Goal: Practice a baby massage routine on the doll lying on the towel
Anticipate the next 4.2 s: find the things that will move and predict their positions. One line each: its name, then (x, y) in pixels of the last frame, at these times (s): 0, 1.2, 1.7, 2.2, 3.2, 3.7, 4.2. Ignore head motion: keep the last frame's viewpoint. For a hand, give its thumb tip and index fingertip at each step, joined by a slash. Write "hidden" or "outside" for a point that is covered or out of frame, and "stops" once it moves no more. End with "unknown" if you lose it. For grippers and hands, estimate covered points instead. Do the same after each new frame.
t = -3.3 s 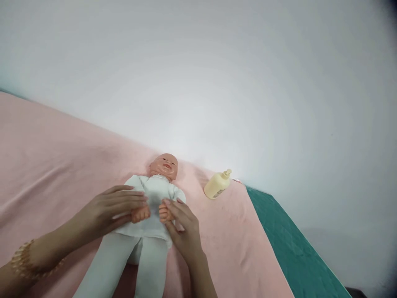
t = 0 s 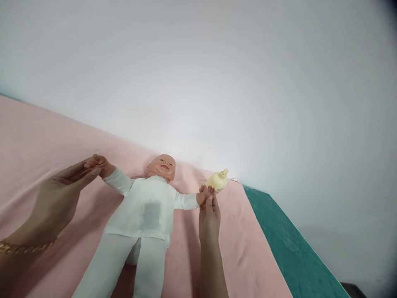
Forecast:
left hand: (100, 167)/(98, 160) (130, 193)/(127, 182) unknown
right hand: (211, 195)/(207, 186) (179, 206)/(183, 192) unknown

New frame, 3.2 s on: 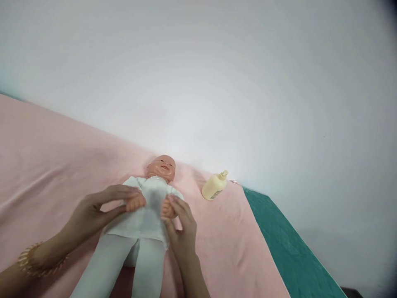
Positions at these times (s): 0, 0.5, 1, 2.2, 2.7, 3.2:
right hand: (164, 215)/(168, 198) (211, 202)/(209, 209) (209, 199)/(209, 194) (160, 221)/(154, 207) (209, 199)/(209, 202) (207, 197)/(207, 193)

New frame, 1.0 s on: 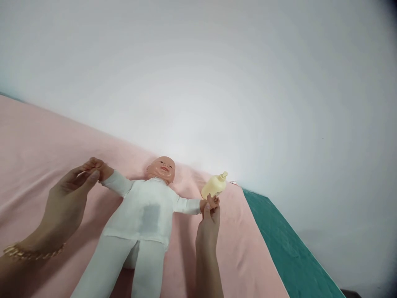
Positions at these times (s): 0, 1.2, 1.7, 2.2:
left hand: (100, 171)/(99, 165) (134, 213)/(144, 211) unknown
right hand: (209, 201)/(209, 195) (160, 222)/(154, 208) (209, 201)/(209, 203) (206, 198)/(207, 194)

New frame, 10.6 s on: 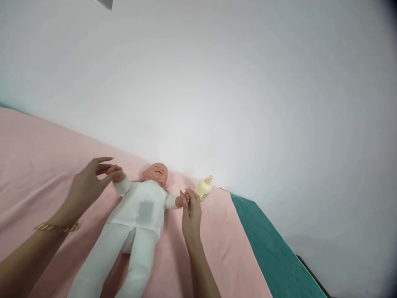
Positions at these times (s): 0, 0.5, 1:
right hand: (186, 196)/(184, 190) (178, 169)/(178, 169) (177, 171)/(178, 170)

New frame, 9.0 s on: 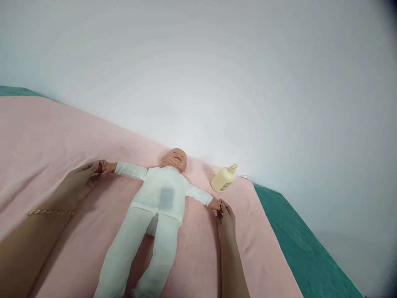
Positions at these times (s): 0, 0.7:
left hand: (102, 166)/(107, 164) (112, 165)/(108, 164)

